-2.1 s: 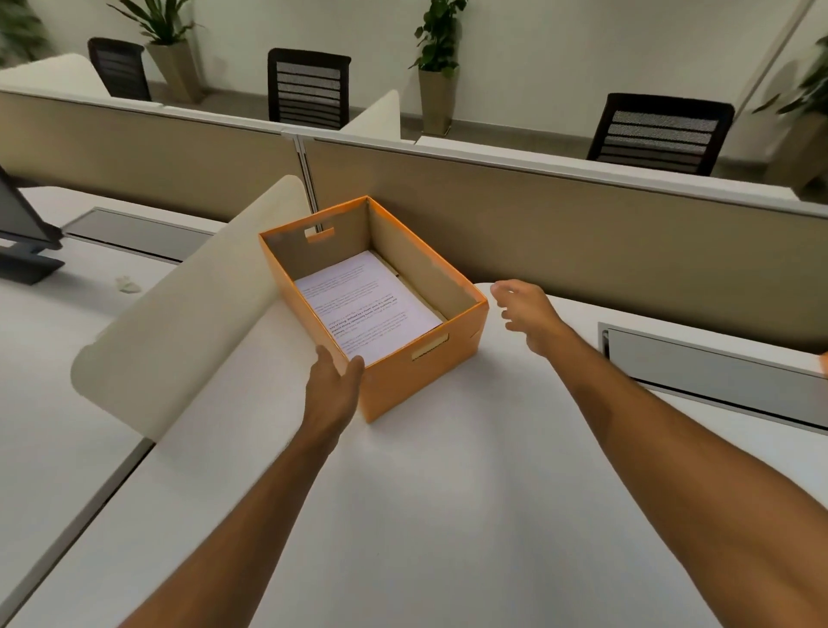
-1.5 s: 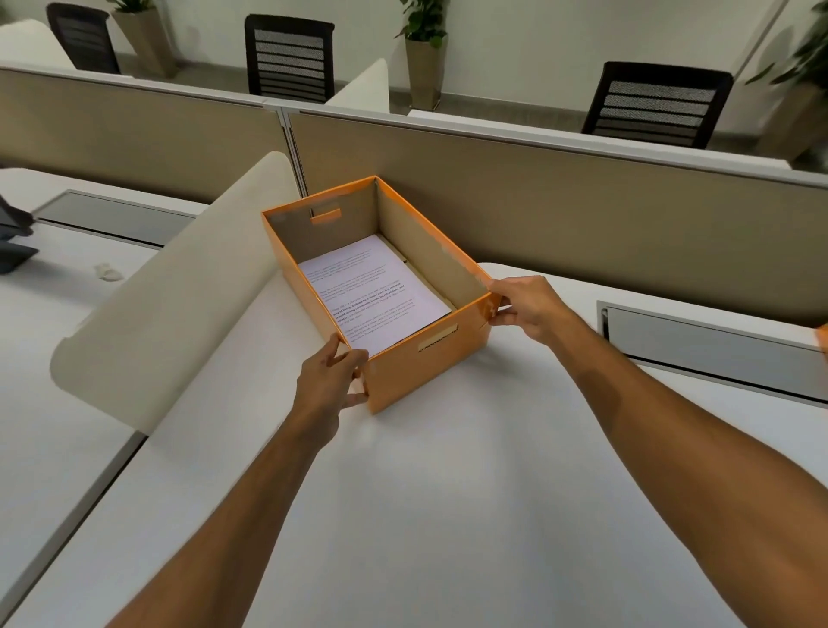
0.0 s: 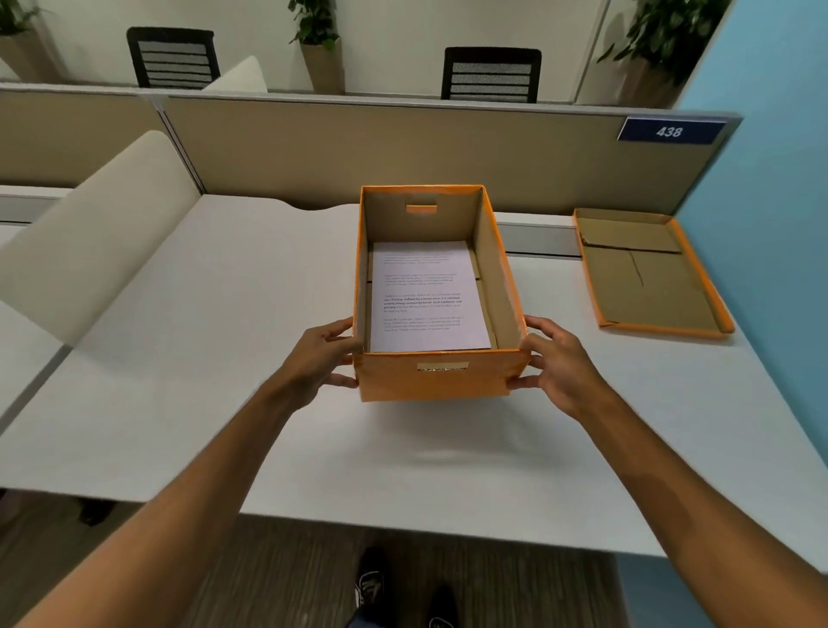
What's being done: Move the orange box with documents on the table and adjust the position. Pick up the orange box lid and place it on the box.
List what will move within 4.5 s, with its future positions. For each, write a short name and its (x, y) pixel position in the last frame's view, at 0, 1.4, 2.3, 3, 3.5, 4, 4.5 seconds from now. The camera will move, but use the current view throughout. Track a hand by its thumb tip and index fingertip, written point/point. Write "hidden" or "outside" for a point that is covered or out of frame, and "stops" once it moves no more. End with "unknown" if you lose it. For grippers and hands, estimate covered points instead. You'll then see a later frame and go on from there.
orange cardboard box with documents: (433, 293) (432, 358) (420, 352) stops
orange box lid: (647, 273) (647, 273) (647, 273) (647, 273) (669, 262) (662, 267) (654, 259)
left hand: (367, 334)/(363, 318) (347, 419)/(349, 391) (423, 354)/(411, 322) (598, 301)/(585, 289) (624, 311)/(600, 304) (606, 311)/(610, 312) (604, 285)/(612, 287)
right hand: (521, 340)/(515, 318) (509, 430)/(513, 407) (559, 391)/(570, 371) (678, 333)/(679, 323) (725, 325)/(734, 314) (725, 337)/(720, 330) (711, 340)/(714, 325)

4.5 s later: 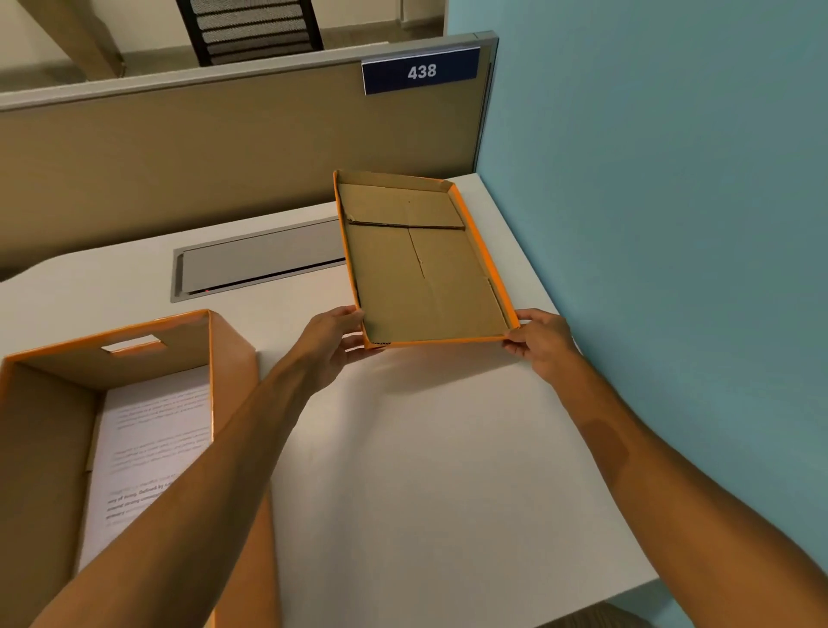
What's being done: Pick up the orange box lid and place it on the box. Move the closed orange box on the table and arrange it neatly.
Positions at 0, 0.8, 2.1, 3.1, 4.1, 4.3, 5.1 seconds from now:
orange box lid: (420, 262) (234, 281) outside (78, 421) (120, 478) (123, 478) (129, 478)
left hand: (363, 319)/(376, 316) (176, 417)/(164, 396) outside outside outside outside outside
right hand: (507, 340)/(508, 318) (287, 453)/(304, 391) outside (106, 601)/(177, 519) (159, 617)/(203, 561) (164, 613)/(203, 563) (204, 607)/(215, 563)

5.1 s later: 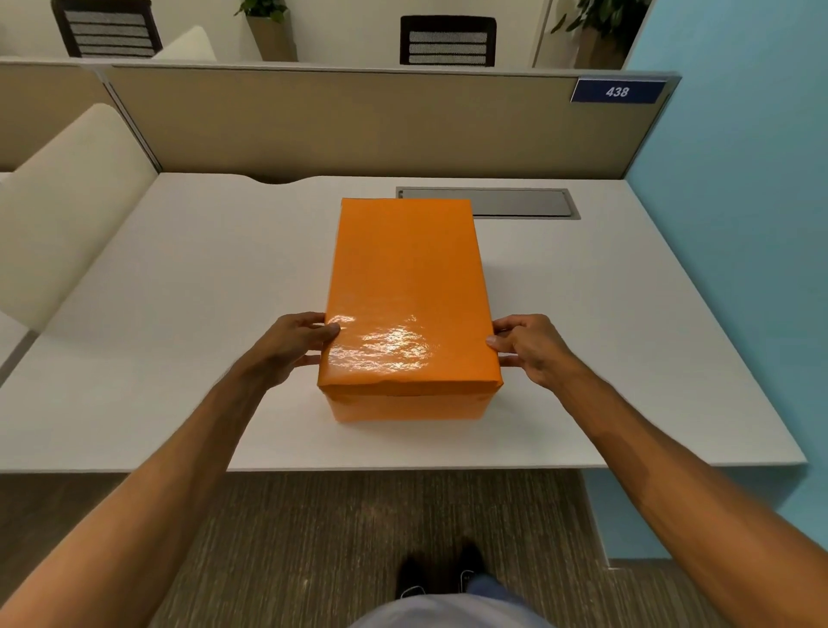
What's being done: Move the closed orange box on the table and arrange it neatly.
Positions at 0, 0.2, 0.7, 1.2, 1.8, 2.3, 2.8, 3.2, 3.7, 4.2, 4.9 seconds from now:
orange cardboard box with documents: (410, 404) (410, 404) (410, 404) (410, 404) hidden hidden (412, 392) (414, 400) (403, 384) (366, 356) (228, 302)
orange box lid: (409, 289) (409, 289) (408, 288) (408, 295) (408, 303) (408, 300) (410, 290) (409, 288) (394, 276) (347, 252) (229, 212)
left hand: (338, 324)/(338, 320) (337, 325)/(337, 321) (340, 288)/(341, 292) (345, 229)/(342, 245) (348, 208)/(337, 229) (353, 214)/(338, 220) (355, 288)/(333, 271) (352, 316)/(331, 291) (342, 302)/(317, 279) (298, 281)/(267, 260) (169, 231)/(154, 215)
right hand: (490, 339)/(488, 326) (491, 339)/(488, 327) (479, 289)/(473, 290) (472, 221)/(466, 232) (466, 210)/(467, 221) (466, 212)/(466, 222) (466, 271)/(479, 253) (467, 308)/(482, 284) (452, 298)/(467, 273) (407, 268)/(418, 245) (283, 228)/(307, 210)

